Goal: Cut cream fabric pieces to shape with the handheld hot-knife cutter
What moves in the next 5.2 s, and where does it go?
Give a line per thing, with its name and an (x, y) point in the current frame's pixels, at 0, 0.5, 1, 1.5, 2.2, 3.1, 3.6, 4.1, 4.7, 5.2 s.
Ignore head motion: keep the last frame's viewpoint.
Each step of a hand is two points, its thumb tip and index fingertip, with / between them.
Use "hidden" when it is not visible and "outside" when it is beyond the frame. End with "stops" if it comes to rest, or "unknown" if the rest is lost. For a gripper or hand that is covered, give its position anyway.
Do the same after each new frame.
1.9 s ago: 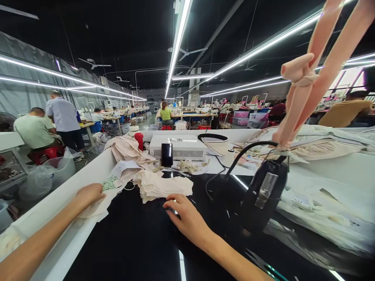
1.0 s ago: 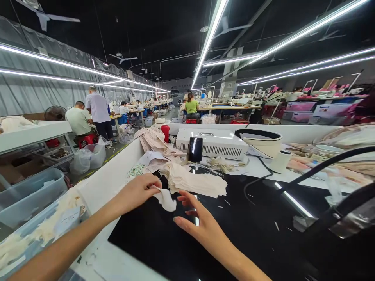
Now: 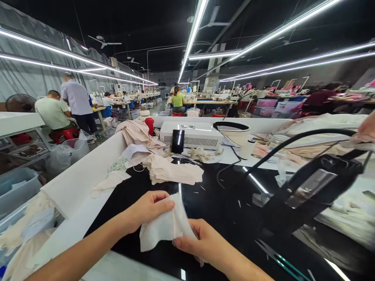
cream fabric piece: (167, 226) (164, 230) (191, 238) (182, 232) (180, 228) (177, 227) (177, 225) stops
black handheld hot-knife cutter: (308, 197) (308, 197) (308, 197) (308, 197) (308, 197) (298, 212) (279, 217) (277, 218) stops
left hand: (180, 204)/(169, 210) (177, 203)/(170, 213) (191, 254)/(189, 241) (185, 264)/(192, 254) outside/(206, 266) (211, 275)/outside (211, 271)/outside (211, 270)/outside (208, 262)/(210, 269) (206, 272)/(213, 275)
right hand: (170, 242)/(179, 243) (174, 260)/(192, 259) (200, 212)/(188, 210) (211, 219)/(191, 211) unknown

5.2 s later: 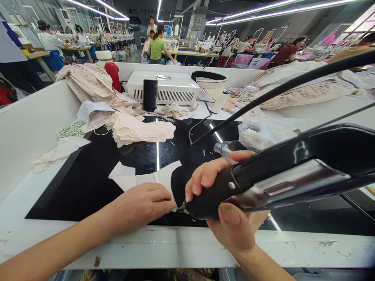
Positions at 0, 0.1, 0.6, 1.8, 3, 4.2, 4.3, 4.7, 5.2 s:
cream fabric piece: (146, 180) (146, 180) (146, 180) (146, 180) (145, 195) (130, 188) stops
black handheld hot-knife cutter: (284, 175) (283, 174) (284, 172) (260, 168) (252, 152) (244, 151) (243, 151) (254, 159) (253, 159)
left hand: (171, 209)/(176, 209) (171, 211)/(175, 209) (170, 212)/(172, 207) (166, 212)/(174, 207) (163, 235)/(167, 233) (182, 200)/(183, 193) (182, 199)/(183, 193) (180, 199)/(184, 193) (173, 201)/(182, 197)
right hand: (219, 207)/(236, 157) (219, 205)/(237, 157) (218, 203)/(236, 156) (214, 188)/(229, 153) (221, 159)/(235, 149) (217, 155)/(232, 145) (218, 154)/(232, 146) (230, 165)/(244, 150) (228, 166)/(242, 151)

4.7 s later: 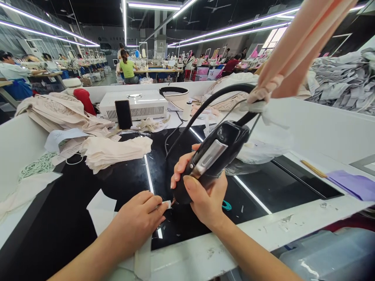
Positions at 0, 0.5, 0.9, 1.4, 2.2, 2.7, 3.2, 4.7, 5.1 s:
cream fabric piece: (110, 216) (110, 214) (110, 213) (110, 215) (110, 214) (109, 214) (109, 214) (120, 219) (118, 219)
black handheld hot-knife cutter: (212, 160) (211, 161) (212, 164) (195, 158) (200, 157) (200, 166) (208, 163) (204, 168) (184, 168)
left hand: (164, 213)/(167, 205) (157, 218)/(166, 210) (150, 220)/(158, 217) (153, 218)/(159, 216) (152, 218)/(159, 217) (151, 218)/(159, 217) (150, 219)/(160, 216) (154, 237)/(158, 219) (155, 240)/(157, 220)
right hand: (184, 174)/(195, 157) (182, 175)/(194, 159) (184, 179)/(195, 158) (169, 172)/(182, 149) (174, 166)/(187, 147) (172, 181)/(183, 155) (178, 176)/(190, 154) (168, 184)/(185, 164) (152, 181)/(169, 168)

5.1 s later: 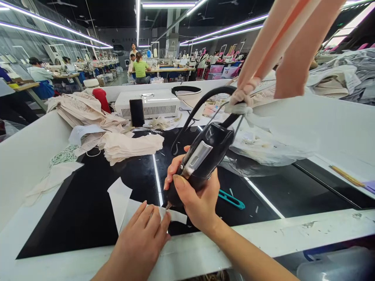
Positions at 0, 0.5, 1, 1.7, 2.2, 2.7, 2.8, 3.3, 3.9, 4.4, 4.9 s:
cream fabric piece: (133, 208) (131, 205) (133, 201) (135, 204) (133, 204) (132, 203) (132, 202) (150, 204) (145, 207) (137, 200) (137, 199)
black handheld hot-knife cutter: (200, 162) (192, 162) (199, 169) (200, 164) (192, 164) (183, 163) (183, 162) (193, 158) (214, 165) (210, 163) (214, 164)
left hand: (167, 230)/(169, 213) (166, 230)/(169, 215) (166, 226)/(165, 215) (160, 232)/(163, 217) (160, 234)/(164, 218) (159, 232)/(163, 218) (159, 232)/(164, 218) (138, 212)/(152, 205) (138, 205)/(141, 195) (161, 221)/(170, 219) (156, 219)/(166, 212)
right hand: (168, 173)/(185, 162) (165, 172)/(179, 159) (173, 177)/(187, 160) (168, 175)/(185, 159) (160, 175)/(179, 160) (154, 174)/(171, 163) (154, 173)/(171, 163) (169, 164)/(180, 151) (184, 177)/(197, 155) (179, 174)/(194, 160) (181, 178)/(195, 160)

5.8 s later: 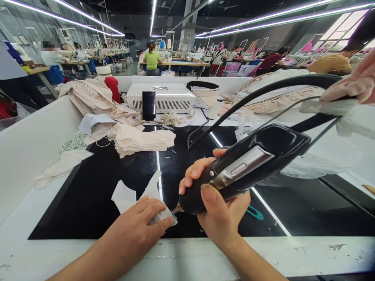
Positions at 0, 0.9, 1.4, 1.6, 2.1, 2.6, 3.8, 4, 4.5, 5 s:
cream fabric piece: (148, 198) (147, 199) (152, 205) (152, 205) (152, 210) (154, 212) (152, 228) stops
black handheld hot-knife cutter: (243, 168) (222, 161) (231, 168) (233, 168) (236, 166) (221, 160) (222, 163) (221, 160) (208, 154) (205, 150)
left hand: (158, 222)/(174, 220) (158, 224)/(175, 220) (160, 220)/(165, 213) (159, 222)/(165, 214) (157, 219)/(165, 213) (157, 222)/(166, 213) (145, 208)/(158, 207) (147, 209)/(158, 208) (148, 209)/(160, 206) (150, 210)/(160, 207)
right hand: (202, 181)/(217, 155) (186, 174)/(202, 155) (190, 182)/(207, 154) (191, 183)/(207, 155) (192, 183)/(208, 155) (183, 172)/(199, 150) (182, 179)/(200, 152) (182, 174)/(200, 149) (175, 163)/(191, 146) (171, 159)/(188, 150)

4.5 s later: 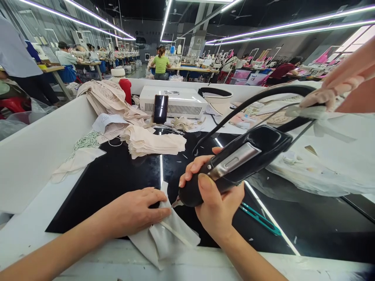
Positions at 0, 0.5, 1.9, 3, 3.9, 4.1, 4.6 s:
black handheld hot-knife cutter: (234, 163) (230, 159) (210, 156) (217, 158) (213, 157) (232, 156) (312, 150)
left hand: (159, 213)/(170, 211) (161, 215)/(170, 212) (162, 216)/(169, 189) (161, 215)/(165, 201) (163, 215)/(169, 197) (163, 212)/(172, 192) (165, 192)/(164, 199)
right hand: (198, 170)/(213, 154) (192, 165)/(209, 158) (178, 162)/(193, 155) (185, 162)/(200, 155) (184, 162)/(196, 154) (198, 162)/(212, 151) (246, 196)/(255, 194)

